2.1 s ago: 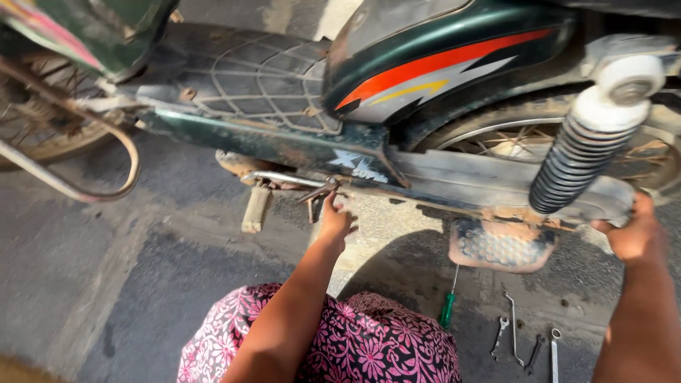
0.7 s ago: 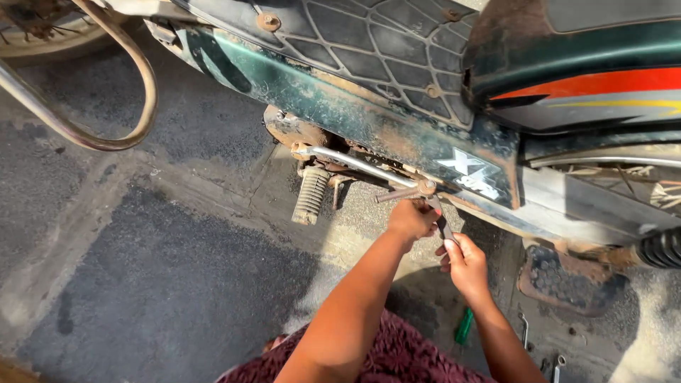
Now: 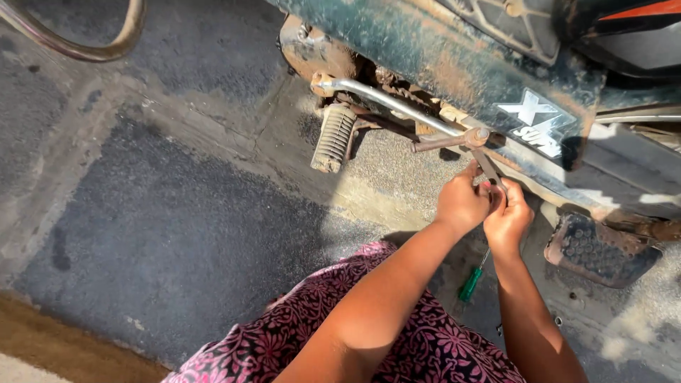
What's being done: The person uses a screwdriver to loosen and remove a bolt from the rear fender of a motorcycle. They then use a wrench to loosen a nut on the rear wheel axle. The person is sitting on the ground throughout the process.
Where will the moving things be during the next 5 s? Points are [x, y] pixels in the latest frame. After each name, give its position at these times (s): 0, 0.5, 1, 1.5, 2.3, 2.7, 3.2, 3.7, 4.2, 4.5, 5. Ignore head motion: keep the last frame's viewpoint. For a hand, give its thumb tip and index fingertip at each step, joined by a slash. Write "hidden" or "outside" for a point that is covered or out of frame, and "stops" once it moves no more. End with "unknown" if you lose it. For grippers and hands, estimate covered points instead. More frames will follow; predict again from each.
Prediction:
dark flat wrench: [491, 173] [502, 166] [487, 150] [485, 159] [489, 155] [490, 155] [503, 159] [506, 157] [487, 162] [487, 161] [496, 154]
left hand: [485, 185]/[475, 161] [496, 179]/[475, 149] [479, 159]/[464, 140] [478, 177]/[468, 145] [482, 169]/[474, 138] [482, 178]/[474, 144] [488, 178]/[482, 138] [488, 167]/[486, 136] [482, 164]/[472, 143] [483, 180]/[470, 150] [490, 167]/[475, 135]
right hand: [499, 186]/[499, 179] [507, 177]/[509, 173] [497, 160]/[500, 161] [482, 175]/[477, 170] [484, 160]/[483, 158] [486, 176]/[479, 177] [506, 178]/[507, 179] [509, 175]/[511, 174] [488, 183]/[491, 186] [482, 175]/[484, 175] [497, 165]/[500, 166]

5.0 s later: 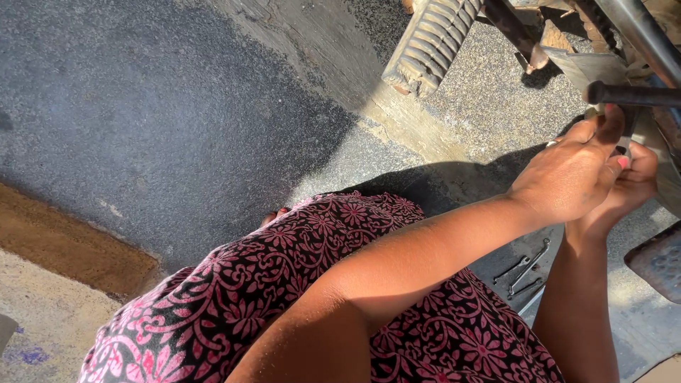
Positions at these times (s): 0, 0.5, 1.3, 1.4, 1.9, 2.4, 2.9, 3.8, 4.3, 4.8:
dark flat wrench: [626, 138] [659, 151] [586, 160] [596, 141] [601, 122] [606, 120] [640, 129] [623, 124] [647, 141] [652, 115]
left hand: [622, 162]/[617, 105] [618, 153]/[638, 107] [602, 153]/[589, 130] [597, 153]/[592, 129] [586, 145]/[596, 110] [591, 149]/[593, 113] [612, 137]/[614, 92] [611, 156]/[616, 92] [611, 158]/[631, 99] [629, 117]/[639, 121]
right hand: [607, 150]/[608, 152] [654, 168]/[649, 171] [563, 177]/[577, 175] [549, 165]/[563, 161] [578, 122]/[577, 120] [586, 126]/[591, 111] [626, 142]/[625, 146] [593, 135]/[601, 131] [631, 156]/[632, 156] [655, 185]/[658, 180]

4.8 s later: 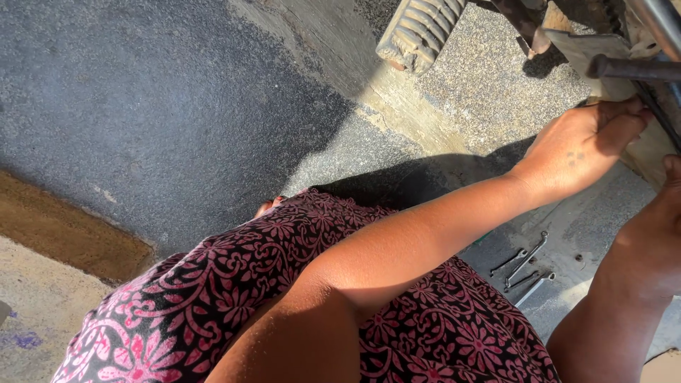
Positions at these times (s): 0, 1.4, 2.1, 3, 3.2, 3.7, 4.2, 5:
dark flat wrench: [662, 119] [612, 121] [614, 125] [632, 124] [645, 134] [669, 123] [598, 141] [597, 126]
left hand: [638, 121]/[648, 126] [594, 149]/[600, 125] [601, 149]/[596, 123] [621, 155]/[626, 100] [628, 154]/[632, 110] [652, 109]/[652, 132] [613, 111]/[603, 131] [596, 139]/[583, 115]
right hand: [663, 192]/[667, 186] [590, 131]/[589, 134] [594, 134]/[602, 130] [614, 144]/[612, 151] [631, 154]/[625, 152] [661, 159]/[646, 134] [563, 165]/[585, 150] [581, 140]/[569, 143]

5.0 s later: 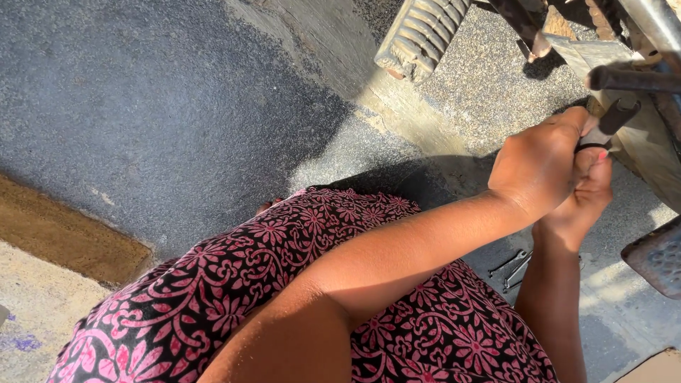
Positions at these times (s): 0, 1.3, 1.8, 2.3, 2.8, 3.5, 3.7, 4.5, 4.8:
dark flat wrench: [598, 135] [669, 124] [576, 130] [604, 117] [611, 119] [650, 131] [644, 114] [595, 112] [612, 116]
left hand: [598, 149]/[585, 124] [622, 100]/[584, 81] [593, 126]/[548, 101] [613, 139]/[602, 90] [613, 147]/[611, 97] [641, 159]/[643, 133] [628, 135]/[648, 139] [581, 137]/[588, 93] [596, 142]/[607, 98]
right hand: [581, 149]/[569, 151] [669, 177]/[676, 159] [562, 177]/[581, 174] [599, 127]/[586, 116] [597, 125]/[587, 120] [641, 178]/[639, 165] [629, 163]/[625, 152] [578, 128]/[583, 129] [594, 117]/[598, 116]

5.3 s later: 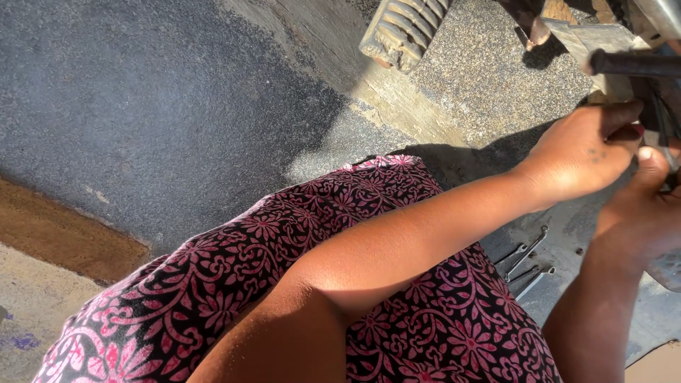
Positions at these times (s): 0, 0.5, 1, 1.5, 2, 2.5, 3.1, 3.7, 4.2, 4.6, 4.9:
dark flat wrench: [664, 138] [642, 95] [593, 125] [609, 109] [613, 100] [644, 112] [543, 190] [541, 199] [539, 201] [534, 203] [534, 203]
left hand: [631, 147]/[648, 114] [609, 76]/[630, 90] [590, 135]/[581, 108] [601, 132]/[601, 86] [608, 132]/[600, 94] [604, 98]/[625, 91] [622, 71]/[600, 51] [630, 64]/[638, 93] [643, 86]/[609, 83] [637, 76]/[628, 91] [614, 79]/[619, 109]
right hand: [643, 165]/[649, 156] [658, 127]/[656, 115] [566, 151]/[583, 153] [587, 120]/[596, 122] [595, 121]/[590, 123] [643, 159]/[647, 153] [555, 210]/[562, 212] [547, 209]/[554, 206] [547, 210]/[550, 208] [543, 212]/[546, 209] [542, 213]/[546, 210]

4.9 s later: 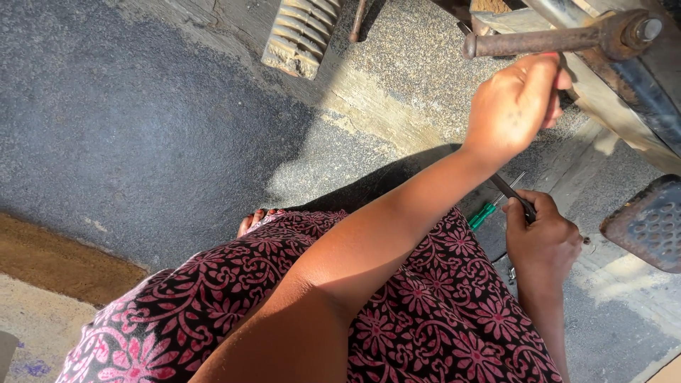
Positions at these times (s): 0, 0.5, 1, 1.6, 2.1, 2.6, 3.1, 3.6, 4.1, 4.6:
dark flat wrench: [507, 189] [502, 191] [499, 191] hidden hidden [458, 175] stops
long dusty metal chain guard: [623, 119] [623, 119] [623, 119] [623, 119] [623, 119] [623, 119] [623, 119] [609, 114] [561, 109] [561, 99]
small rusty nut: hidden hidden hidden [512, 119] [479, 198] [504, 215] [528, 231] [551, 245] stops
left hand: [551, 57]/[567, 86] [572, 61]/[556, 68] [538, 50]/[560, 76] [510, 101]/[515, 112] [477, 178]/[458, 192] [479, 198]/[459, 207] [461, 81]/[452, 47] [468, 72]/[452, 55] [469, 75]/[465, 47] [493, 88]/[484, 16]
right hand: [516, 199]/[520, 196] [509, 201]/[515, 199] [511, 203]/[516, 200] [473, 198]/[480, 186] [477, 196]/[485, 184] [521, 221]/[526, 218] [525, 238]/[531, 240] [609, 227]/[605, 224] [679, 200]/outside outside

